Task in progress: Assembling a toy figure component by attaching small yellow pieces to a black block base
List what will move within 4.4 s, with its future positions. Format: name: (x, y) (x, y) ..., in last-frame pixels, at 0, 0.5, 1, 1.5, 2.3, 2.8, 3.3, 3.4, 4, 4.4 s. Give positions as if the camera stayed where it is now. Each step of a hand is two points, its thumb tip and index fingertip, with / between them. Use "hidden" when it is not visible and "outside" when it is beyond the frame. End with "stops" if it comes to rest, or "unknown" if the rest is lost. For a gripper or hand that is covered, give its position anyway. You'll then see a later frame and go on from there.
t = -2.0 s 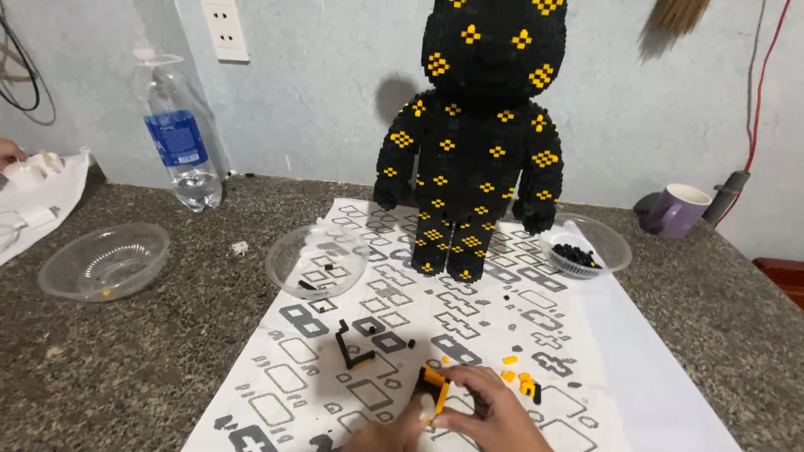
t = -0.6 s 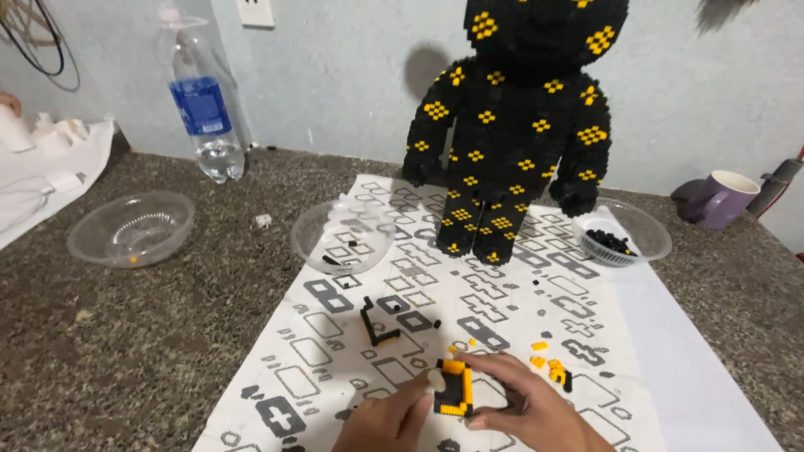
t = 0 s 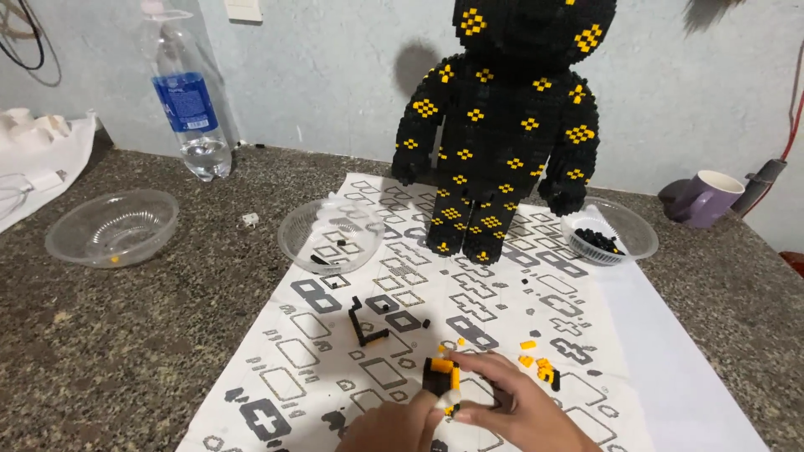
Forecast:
small white mallet: (438, 414) (431, 385) (438, 400) (432, 396) (431, 412) (429, 405) (437, 417) (433, 418) (235, 310) (231, 330)
left hand: (441, 405)/(431, 396) (458, 417)/(442, 389) (438, 413)/(439, 375) (433, 419)/(437, 377) (432, 414)/(426, 386) (440, 421)/(428, 386) (427, 415)/(415, 400) (441, 431)/(427, 390) (244, 308)/(238, 299) (245, 325)/(252, 301)
right hand: (452, 408)/(443, 356) (455, 405)/(450, 361) (456, 408)/(451, 364) (454, 407)/(445, 360) (454, 407)/(449, 364) (456, 411)/(455, 367) stops

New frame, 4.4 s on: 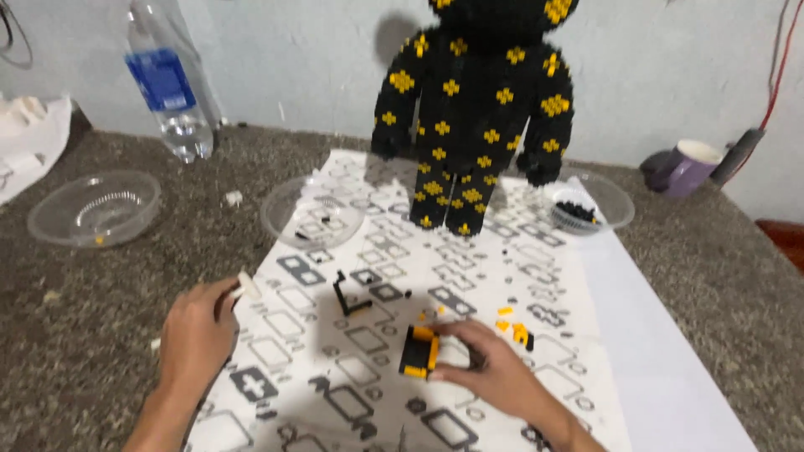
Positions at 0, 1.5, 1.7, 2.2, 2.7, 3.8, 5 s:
black and yellow block assembly: (420, 353) (419, 345) (421, 351) (418, 342) (425, 346) (423, 340) (415, 334)
small white mallet: (216, 306) (201, 313) stops
right hand: (433, 370)/(432, 332) (434, 375)/(432, 331) (434, 370)/(430, 330) (430, 368)/(427, 323) (441, 366)/(436, 324) (436, 360)/(435, 322) (426, 362)/(428, 314)

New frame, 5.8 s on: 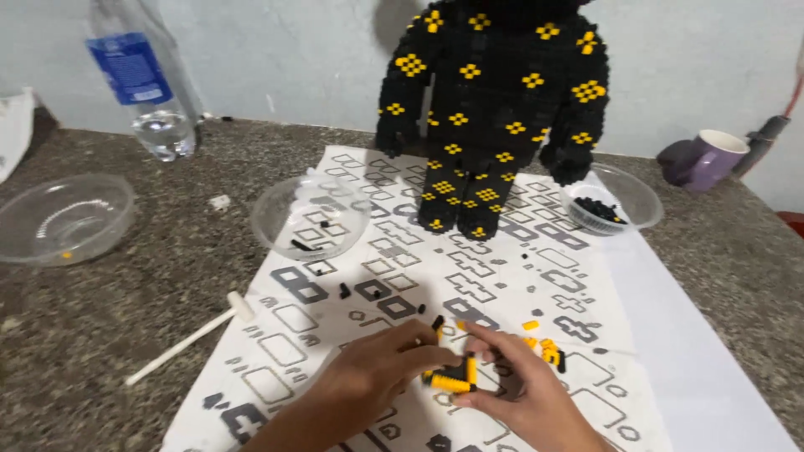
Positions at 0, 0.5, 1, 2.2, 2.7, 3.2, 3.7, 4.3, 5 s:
black and yellow block assembly: (452, 372) (465, 366) (459, 359) (448, 365) (442, 368) (438, 368) (437, 382) (439, 387) (445, 401)
L-shaped black block strip: (436, 325) (430, 327) (444, 333) (449, 336) (453, 335) (408, 323) hidden hidden (386, 321)
left hand: (405, 367)/(454, 360) (443, 372)/(451, 355) (441, 377)/(466, 366) (449, 385)/(449, 369) (432, 376)/(446, 351) (381, 346)/(412, 315) (423, 354)/(435, 342) (424, 348)/(432, 348) (441, 370)/(447, 369)
right hand: (458, 399)/(463, 323) (459, 395)/(464, 331) (462, 389)/(462, 337) (472, 387)/(464, 370) (463, 396)/(465, 376) (482, 365)/(473, 339) (462, 402)/(450, 353) (452, 417)/(443, 349) (447, 432)/(435, 360)

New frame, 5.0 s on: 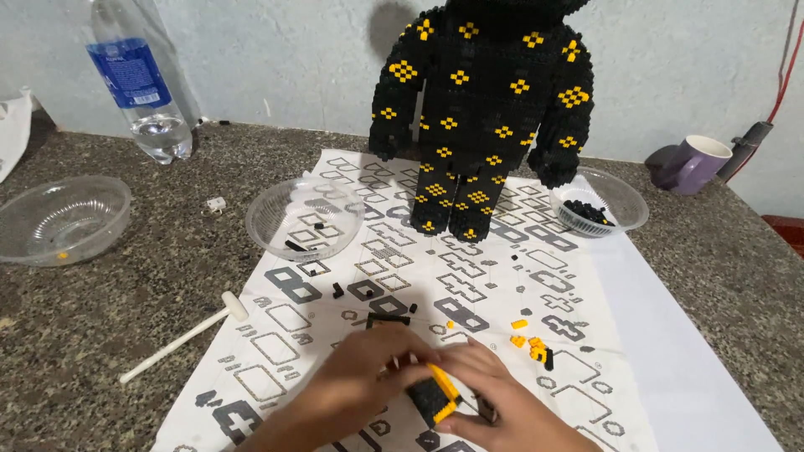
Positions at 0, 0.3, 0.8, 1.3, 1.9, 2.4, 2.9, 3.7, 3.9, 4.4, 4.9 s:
black and yellow block assembly: (433, 394) (453, 372) (458, 363) (448, 353) (449, 351) (449, 360) (456, 360) stops
tiny yellow brick: hidden (437, 382) (458, 391) (451, 382) (451, 384) hidden hidden (465, 382) stops
left hand: (429, 364)/(436, 363) (436, 384)/(442, 379) (452, 393)/(454, 388) (447, 379)/(444, 374) (449, 381)/(445, 378) (450, 388)/(447, 387) (453, 387)/(450, 388) (455, 382)/(450, 387) stops
right hand: (436, 425)/(425, 355) (439, 411)/(445, 343) (445, 396)/(453, 339) (460, 395)/(456, 331) (459, 393)/(455, 331) (466, 391)/(454, 339) (472, 376)/(455, 332) (467, 375)/(449, 354) stops

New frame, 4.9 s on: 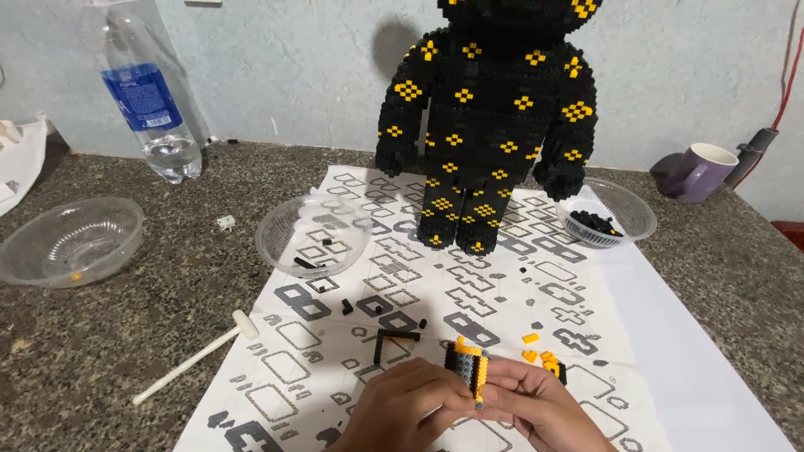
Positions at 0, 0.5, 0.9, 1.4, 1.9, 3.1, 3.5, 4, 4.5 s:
black and yellow block assembly: (466, 372) (465, 370) (465, 372) (464, 370) (466, 375) (446, 389) stops
small white mallet: (193, 360) (193, 360) (193, 360) (193, 360) (193, 360) (231, 359) hidden hidden hidden
left hand: (465, 399)/(468, 405) (462, 399)/(468, 404) (463, 401)/(468, 405) (460, 398)/(463, 406) (462, 405)/(468, 408) (259, 343)/(245, 324) (442, 397)/(436, 418) (444, 406)/(444, 406) (442, 409)/(439, 406)
right hand: (480, 389)/(461, 374) (480, 389)/(462, 373) (479, 388)/(462, 374) (478, 388)/(461, 374) (478, 386)/(463, 374) (455, 422)/(459, 360) stops

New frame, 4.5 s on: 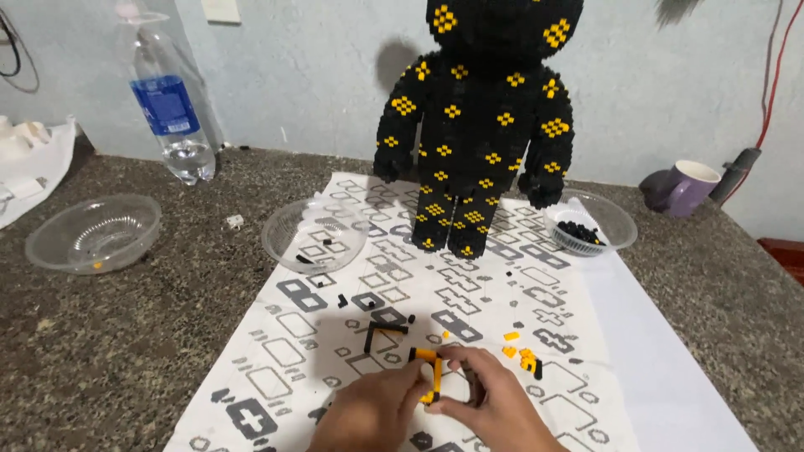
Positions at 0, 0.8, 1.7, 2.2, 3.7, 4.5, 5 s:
black and yellow block assembly: (426, 375) (425, 372) (426, 376) (427, 376) (424, 377) (425, 376) (450, 354)
left hand: (420, 391)/(419, 389) (431, 388)/(429, 384) (427, 378)/(417, 386) (428, 380)/(425, 376) (429, 387)/(433, 364) (352, 348)/(343, 374) (451, 379)/(459, 348)
right hand: (429, 402)/(438, 354) (436, 396)/(446, 370) (435, 394)/(443, 369) (435, 397)/(450, 376) (439, 396)/(434, 355) (433, 404)/(441, 359) (465, 367)/(454, 332)

